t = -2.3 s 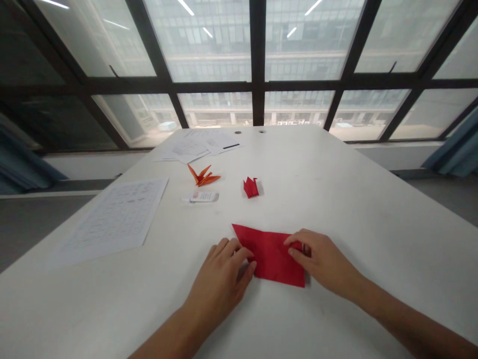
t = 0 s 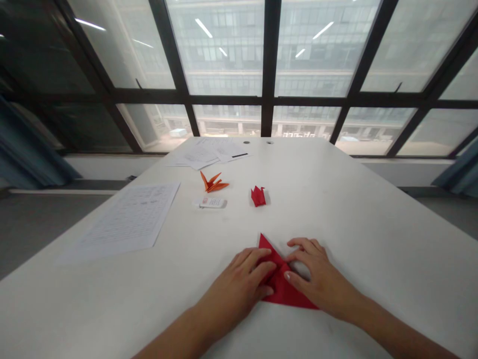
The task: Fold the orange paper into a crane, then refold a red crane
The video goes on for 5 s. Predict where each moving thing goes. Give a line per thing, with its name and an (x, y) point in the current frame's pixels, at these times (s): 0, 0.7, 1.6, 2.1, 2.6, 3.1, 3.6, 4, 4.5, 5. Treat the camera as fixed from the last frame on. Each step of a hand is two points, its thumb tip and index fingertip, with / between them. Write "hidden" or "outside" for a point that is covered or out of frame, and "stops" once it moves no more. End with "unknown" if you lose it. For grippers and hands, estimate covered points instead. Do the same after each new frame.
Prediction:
red origami paper sheet: (276, 279) (277, 292) (282, 257) (282, 265) (278, 277) (276, 277) (277, 267) (270, 273) (280, 296) (272, 286)
left hand: (268, 289)/(276, 265) (263, 287)/(262, 235) (280, 281)/(279, 265) (282, 281)/(281, 275) (277, 284)/(276, 284) (255, 267)/(259, 247) (260, 262)/(262, 242) (248, 259)/(264, 254) (262, 274)/(274, 268) (267, 266)/(262, 264)
right hand: (290, 274)/(286, 264) (285, 279)/(284, 259) (285, 278)/(274, 267) (281, 279)/(278, 271) (276, 286)/(275, 271) (294, 259)/(289, 262) (298, 257)/(294, 254) (301, 250)/(297, 259) (286, 268)/(286, 278) (283, 287)/(279, 279)

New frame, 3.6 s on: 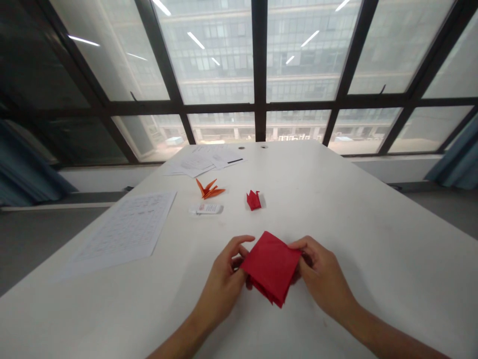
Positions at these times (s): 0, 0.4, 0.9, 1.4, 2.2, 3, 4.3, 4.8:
red origami paper sheet: (271, 267) (264, 272) (274, 294) (266, 285) (264, 287) (268, 304) (273, 275) (270, 271)
left hand: (255, 263)/(257, 244) (243, 261)/(258, 254) (256, 273)/(268, 268) (261, 266)/(257, 265) (261, 297)/(266, 276) (255, 271)/(258, 275) (260, 260)/(260, 274) (254, 258)/(256, 250)
right hand: (291, 256)/(287, 253) (293, 249)/(290, 258) (279, 267)/(281, 277) (278, 286)/(274, 279) (282, 303)/(270, 295) (294, 274)/(289, 274) (280, 262)/(279, 269) (289, 255)/(285, 245)

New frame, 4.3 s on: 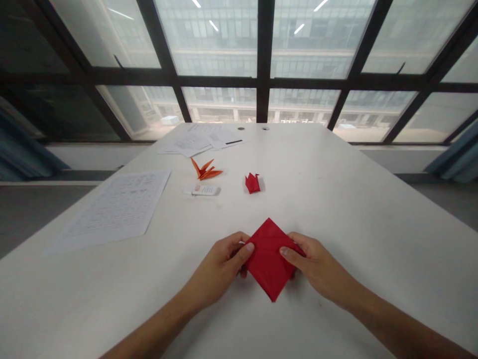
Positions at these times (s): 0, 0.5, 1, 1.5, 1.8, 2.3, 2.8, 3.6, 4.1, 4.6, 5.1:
red origami paper sheet: (270, 258) (266, 255) (273, 273) (273, 269) (272, 270) (272, 271) (272, 272) (269, 273) (267, 273) (270, 270) (262, 268)
left hand: (256, 243)/(256, 257) (250, 241)/(253, 233) (255, 267)/(266, 258) (260, 271)/(266, 252) (261, 272)/(269, 254) (256, 271)/(269, 258) (260, 274)/(272, 275) (266, 289)/(267, 267) (255, 273)/(257, 245) (264, 273)/(272, 264) (249, 259)/(269, 254)
right hand: (278, 246)/(276, 253) (287, 239)/(283, 230) (282, 258)/(280, 248) (285, 258)/(279, 244) (282, 258)/(278, 247) (293, 257)/(279, 258) (281, 268)/(271, 251) (277, 263)/(270, 250) (268, 296)/(268, 275) (269, 290)/(269, 263) (276, 278)/(268, 272)

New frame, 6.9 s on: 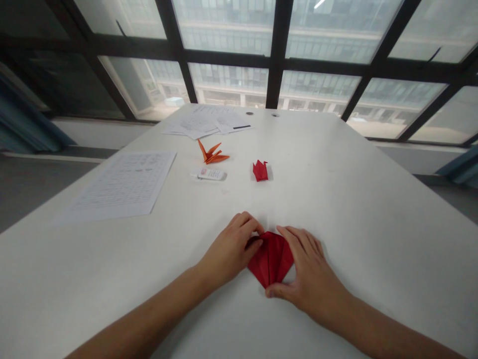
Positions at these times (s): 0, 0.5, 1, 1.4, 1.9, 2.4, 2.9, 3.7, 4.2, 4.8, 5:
red origami paper sheet: (270, 258) (261, 261) (268, 267) (268, 264) (267, 263) (266, 263) (273, 259) (272, 248) (270, 254) (268, 264) (269, 275)
left hand: (258, 241)/(264, 238) (255, 242)/(265, 240) (258, 254)/(263, 257) (260, 253)/(259, 246) (257, 240)/(267, 225) (253, 239)/(266, 238) (265, 277)/(266, 245) (261, 249)/(256, 242) (257, 238)/(256, 221) (243, 249)/(254, 214) (255, 250)/(262, 216)
right hand: (267, 290)/(276, 230) (266, 279)/(262, 265) (278, 257)/(269, 251) (278, 265)/(270, 251) (280, 264)/(285, 255) (290, 263)/(284, 263) (290, 246)/(280, 247) (287, 251)/(281, 227) (285, 253)/(280, 254) (281, 251)/(274, 246) (282, 254)/(273, 249)

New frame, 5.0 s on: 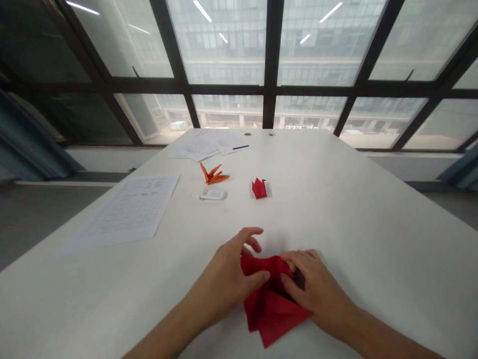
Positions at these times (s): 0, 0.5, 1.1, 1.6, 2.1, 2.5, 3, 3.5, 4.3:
red origami paper sheet: (272, 297) (272, 288) (268, 288) (269, 284) (270, 283) (266, 276) (271, 283) (278, 289) (278, 281)
left hand: (257, 271)/(262, 234) (245, 254)/(256, 248) (249, 248)/(250, 236) (254, 252)/(259, 257) (258, 258)/(259, 252) (260, 258)/(251, 226) (260, 265)/(260, 229) (269, 275)/(269, 235) (266, 259)/(267, 238)
right hand: (284, 273)/(275, 268) (291, 281)/(271, 273) (301, 299)/(272, 284) (280, 304)/(267, 298) (282, 295)/(272, 292) (282, 301)/(266, 284) (291, 268)/(285, 269) (287, 278)/(285, 269) (289, 268)/(292, 270)

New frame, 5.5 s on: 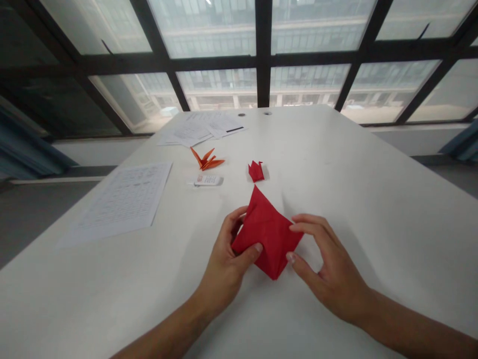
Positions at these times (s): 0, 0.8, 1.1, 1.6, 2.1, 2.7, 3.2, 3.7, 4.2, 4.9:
red origami paper sheet: (267, 234) (272, 250) (275, 251) (274, 252) (273, 253) (272, 254) (272, 252) (265, 254) (267, 249) (266, 245)
left hand: (262, 241)/(248, 209) (267, 265)/(270, 254) (267, 268)/(276, 246) (268, 268)/(280, 249) (268, 270)/(282, 255) (267, 271)/(283, 256) (269, 273)/(278, 240) (246, 265)/(268, 247) (260, 263)/(265, 260) (259, 248)/(267, 229)
right hand: (292, 254)/(289, 232) (290, 241)/(292, 240) (291, 242)/(294, 238) (290, 242)/(287, 238) (301, 249)/(281, 250) (293, 260)/(285, 263) (276, 266)/(275, 246) (277, 267)/(273, 259) (283, 262)/(272, 254) (274, 272)/(268, 259)

